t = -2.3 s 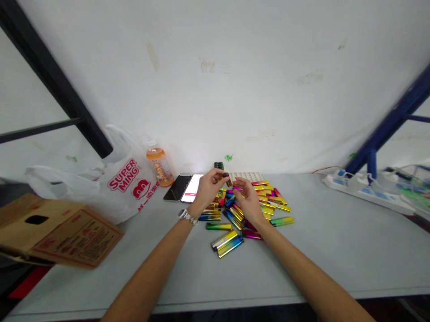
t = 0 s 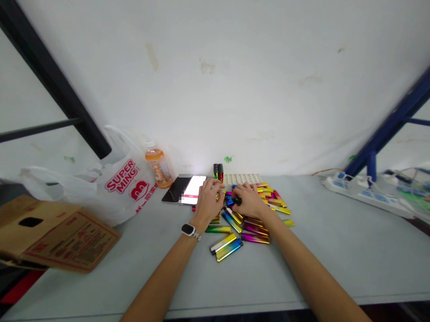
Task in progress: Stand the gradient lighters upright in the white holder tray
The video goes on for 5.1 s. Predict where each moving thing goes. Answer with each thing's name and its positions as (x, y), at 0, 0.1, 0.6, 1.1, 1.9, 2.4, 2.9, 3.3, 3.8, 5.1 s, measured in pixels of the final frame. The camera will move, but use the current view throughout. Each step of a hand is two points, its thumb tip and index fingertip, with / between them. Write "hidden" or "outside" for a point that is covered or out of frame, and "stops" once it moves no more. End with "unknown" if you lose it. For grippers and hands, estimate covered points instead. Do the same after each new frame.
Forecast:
blue-gold gradient lighter: (236, 199) (237, 199) (243, 191) (245, 193) (248, 195) (248, 195) (249, 195) (247, 191) (239, 183) (225, 171)
left hand: (221, 190)/(225, 188) (221, 192)/(225, 190) (224, 198)/(229, 198) stops
right hand: (235, 205)/(234, 200) (235, 205)/(235, 199) (237, 189)/(233, 184) unknown

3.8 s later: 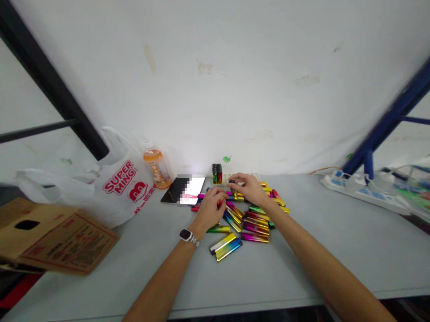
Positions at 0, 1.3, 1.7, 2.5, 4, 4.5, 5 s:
blue-gold gradient lighter: (237, 182) (223, 171) stops
blue-gold gradient lighter: hidden hidden (233, 187) (238, 183) hidden hidden (245, 197)
left hand: (223, 200)/(229, 200) (223, 200)/(228, 201) (221, 197)/(225, 198) stops
right hand: (228, 184)/(229, 182) (227, 172)/(222, 164) (234, 189)/(229, 186) (232, 184)/(235, 184) unknown

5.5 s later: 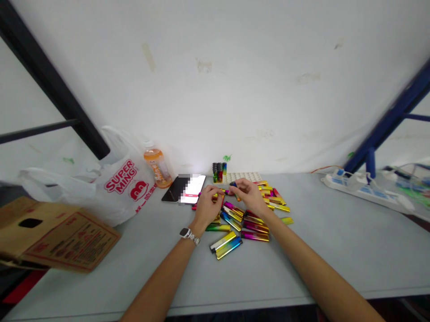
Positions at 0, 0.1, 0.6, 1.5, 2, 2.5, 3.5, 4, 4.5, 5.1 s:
blue-gold gradient lighter: (234, 186) (234, 183) (227, 167) (224, 171) stops
magenta-gold gradient lighter: (230, 192) (230, 192) (230, 192) (230, 192) (230, 192) (231, 195) (243, 192) (243, 195) stops
right hand: (230, 187)/(232, 187) (229, 184)/(231, 183) (226, 169)/(224, 166) (223, 167)/(221, 165) (226, 173)/(223, 163) (233, 199)/(234, 193) (244, 180)/(236, 192) (240, 186)/(239, 200) unknown

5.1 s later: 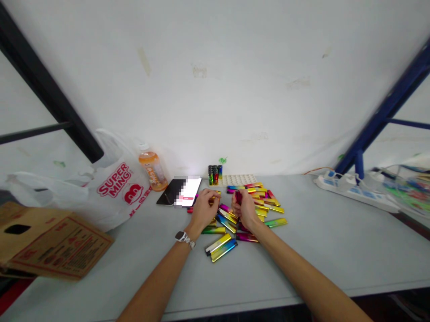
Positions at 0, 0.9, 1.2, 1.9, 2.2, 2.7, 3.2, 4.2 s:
magenta-gold gradient lighter: (239, 198) (233, 185) (225, 178) (221, 172) stops
right hand: (237, 190)/(236, 201) (230, 187)/(227, 185) (222, 183)/(221, 178) (220, 176)/(220, 169) (220, 175)/(219, 171) (220, 173)/(221, 171) (224, 173)/(222, 171) (226, 180)/(220, 166)

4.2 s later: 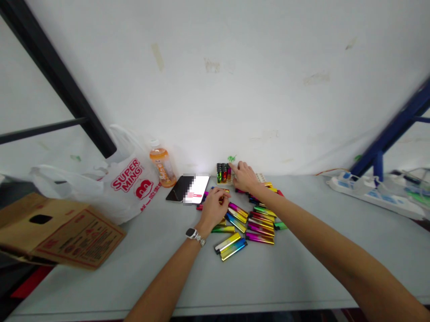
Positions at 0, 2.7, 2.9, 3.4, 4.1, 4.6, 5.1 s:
left hand: (225, 196)/(230, 198) (234, 195)/(233, 197) (234, 195)/(234, 198) (234, 195)/(234, 199) (235, 196)/(235, 202) (235, 196)/(235, 200) (228, 193)/(229, 196)
right hand: (235, 178)/(230, 163) (246, 185)/(243, 203) (249, 185)/(245, 201) (256, 185)/(247, 203) (246, 190)/(244, 202) (248, 186)/(238, 202) (237, 188)/(236, 188)

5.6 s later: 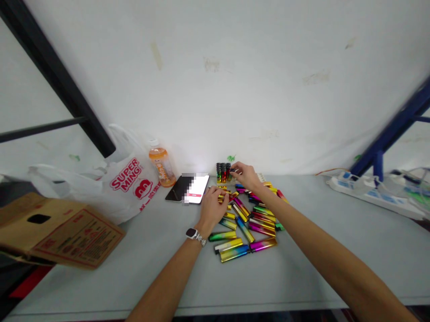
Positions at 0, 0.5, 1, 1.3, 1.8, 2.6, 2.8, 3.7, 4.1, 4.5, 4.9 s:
red-gold gradient lighter: hidden hidden (229, 200) (228, 200) (230, 196) (236, 184) (241, 185) (246, 196) stops
left hand: (226, 194)/(228, 196) (219, 190)/(220, 193) (218, 190)/(220, 191) (213, 185)/(217, 187) (216, 186)/(216, 186) (218, 185)/(220, 189) (222, 187)/(224, 190) (229, 192)/(229, 195) stops
right hand: (232, 173)/(230, 170) (230, 171)/(229, 170) (235, 180)/(229, 167) (233, 205)/(227, 200) (234, 198)/(228, 195) (230, 187)/(232, 188) (235, 188)/(236, 189) (237, 192)/(241, 204) (234, 193)/(242, 206) (239, 192)/(244, 204) (238, 191)/(241, 201)

